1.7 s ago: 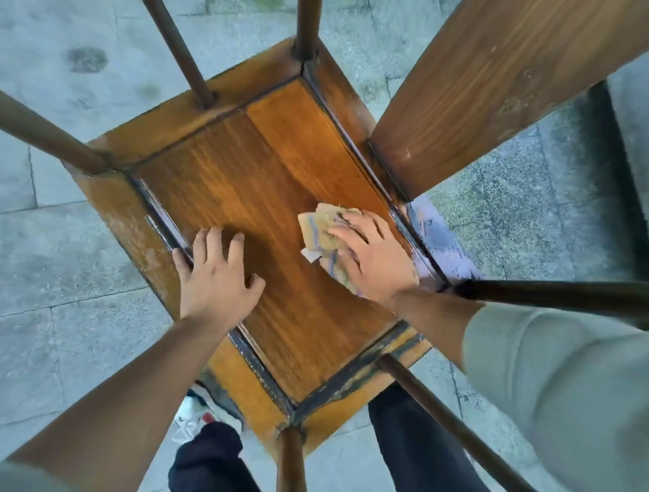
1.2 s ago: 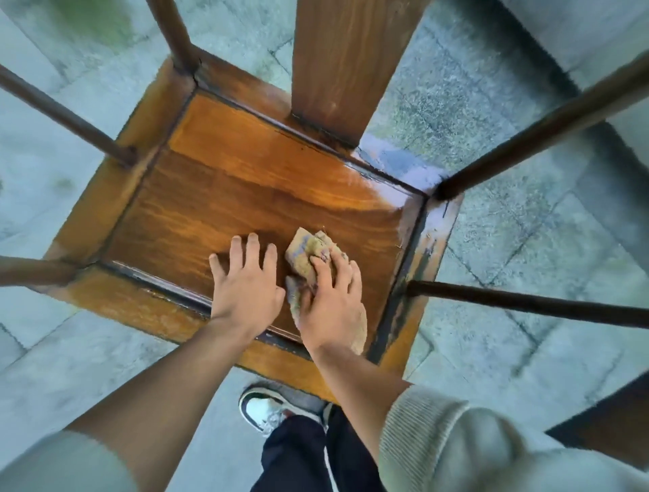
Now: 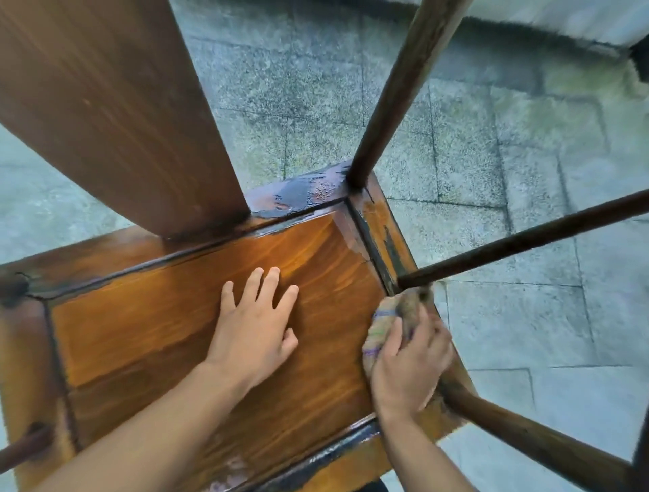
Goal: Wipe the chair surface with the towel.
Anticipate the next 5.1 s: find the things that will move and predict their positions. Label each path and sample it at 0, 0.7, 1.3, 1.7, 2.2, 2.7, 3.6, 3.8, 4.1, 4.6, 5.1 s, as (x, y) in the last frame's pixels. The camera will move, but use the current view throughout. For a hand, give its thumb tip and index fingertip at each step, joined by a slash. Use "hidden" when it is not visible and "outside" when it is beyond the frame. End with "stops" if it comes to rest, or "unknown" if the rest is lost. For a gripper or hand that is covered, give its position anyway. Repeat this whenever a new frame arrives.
beige striped towel: (393, 325) (371, 204) (291, 158) (292, 195) (28, 265) (17, 328) outside outside outside outside outside
left hand: (298, 324)/(297, 281) (276, 284)/(280, 254) (195, 285)/(175, 263) (155, 330)/(135, 300) (131, 383)/(108, 341) (151, 412)/(111, 376) outside outside outside outside outside
right hand: (396, 324)/(413, 313) (391, 172)/(400, 165) (283, 151)/(293, 150) (303, 198)/(307, 193) (67, 272)/(86, 244) (86, 322)/(66, 310) (97, 444)/(69, 434) outside outside outside outside/(288, 468)

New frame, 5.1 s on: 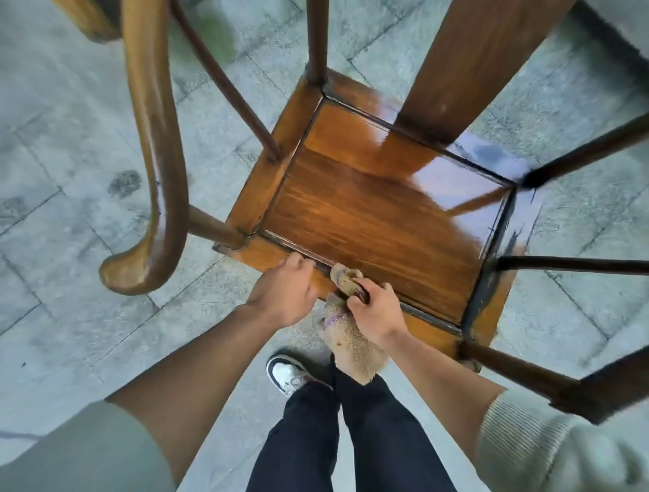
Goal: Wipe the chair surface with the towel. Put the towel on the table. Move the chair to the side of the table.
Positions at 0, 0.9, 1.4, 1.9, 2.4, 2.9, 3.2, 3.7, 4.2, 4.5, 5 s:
beige striped towel: (351, 330) outside hidden hidden outside outside outside hidden hidden hidden hidden
left hand: (310, 283)/(309, 266) outside unknown
right hand: (354, 296)/(351, 277) outside unknown

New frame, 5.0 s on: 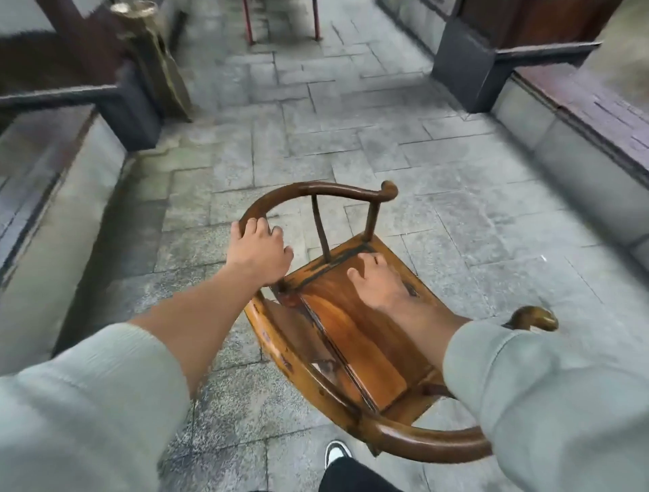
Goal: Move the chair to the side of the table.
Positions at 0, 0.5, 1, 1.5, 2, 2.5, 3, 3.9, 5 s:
wooden round-back armchair with dark seams: (365, 330) (365, 330) (365, 330) (365, 330) (365, 330) (365, 330) (364, 320) (363, 315) (367, 322)
left hand: (291, 246)/(275, 234) (305, 214)/(303, 203) (346, 208)/(351, 187) (355, 214)/(366, 197) (361, 231)/(373, 219) (337, 217)/(344, 203) (303, 213)/(313, 196) (272, 210)/(269, 191) (274, 214)/(272, 190)
right hand: (352, 269)/(362, 257) (383, 286)/(405, 283) (496, 365)/(536, 378) (482, 362)/(541, 369) (461, 342)/(498, 337) (453, 349)/(495, 359) (420, 384)/(460, 407) (428, 413)/(496, 438) (472, 443)/(471, 466)

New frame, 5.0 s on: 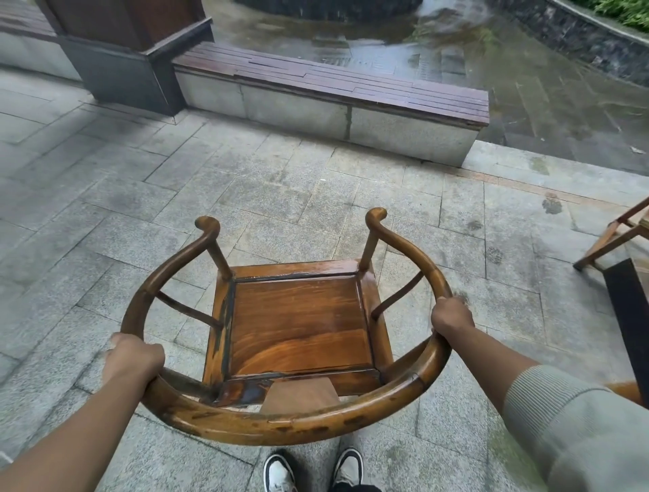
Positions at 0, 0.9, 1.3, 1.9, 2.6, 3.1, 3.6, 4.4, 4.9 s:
wooden round-back armchair with dark seams: (299, 327) (300, 317) (296, 318) (304, 323) (349, 314) (393, 309) (438, 305) (444, 347) (476, 384)
left hand: (151, 357)/(111, 344) (150, 343)/(120, 343) (150, 349)/(143, 348) (155, 350)/(150, 347) (230, 271)/(225, 270) unknown
right hand: (442, 299)/(449, 308) (426, 302)/(436, 301) (429, 299)/(434, 298) (438, 306)/(442, 305) (491, 360)/(492, 363) unknown

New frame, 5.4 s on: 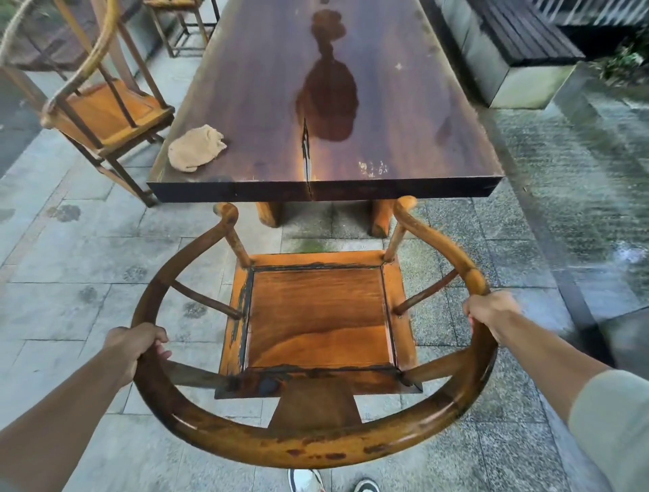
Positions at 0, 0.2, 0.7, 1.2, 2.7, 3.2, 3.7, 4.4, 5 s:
wooden round-back armchair with dark seams: (318, 320) (317, 320) (319, 318) outside stops
left hand: (162, 346)/(157, 345) (160, 348)/(157, 345) (172, 329)/(164, 336) (174, 334)/(149, 328) outside outside outside outside outside
right hand: (468, 316)/(468, 318) (468, 320)/(467, 321) (460, 295)/(471, 305) (404, 310)/(424, 282) outside outside outside outside/(18, 0) outside

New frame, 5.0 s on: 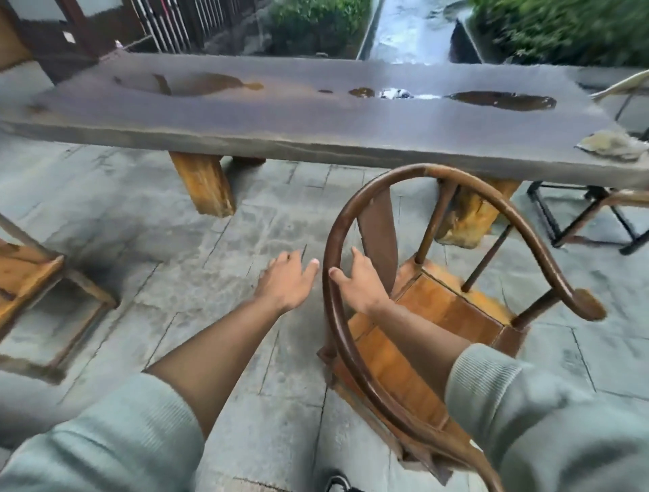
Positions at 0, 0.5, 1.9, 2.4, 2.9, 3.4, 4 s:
left hand: (315, 261)/(299, 252) (363, 171)/(361, 167) (443, 193)/(444, 199) (440, 182)/(459, 163) (445, 189)/(469, 166) (459, 185)/(467, 173) (451, 185)/(452, 193)
right hand: (330, 267)/(355, 247) (335, 198)/(360, 196) (380, 247)/(374, 261) (348, 261)/(316, 290) (354, 272)/(320, 295) (350, 275)/(319, 298) (338, 270)/(326, 292)

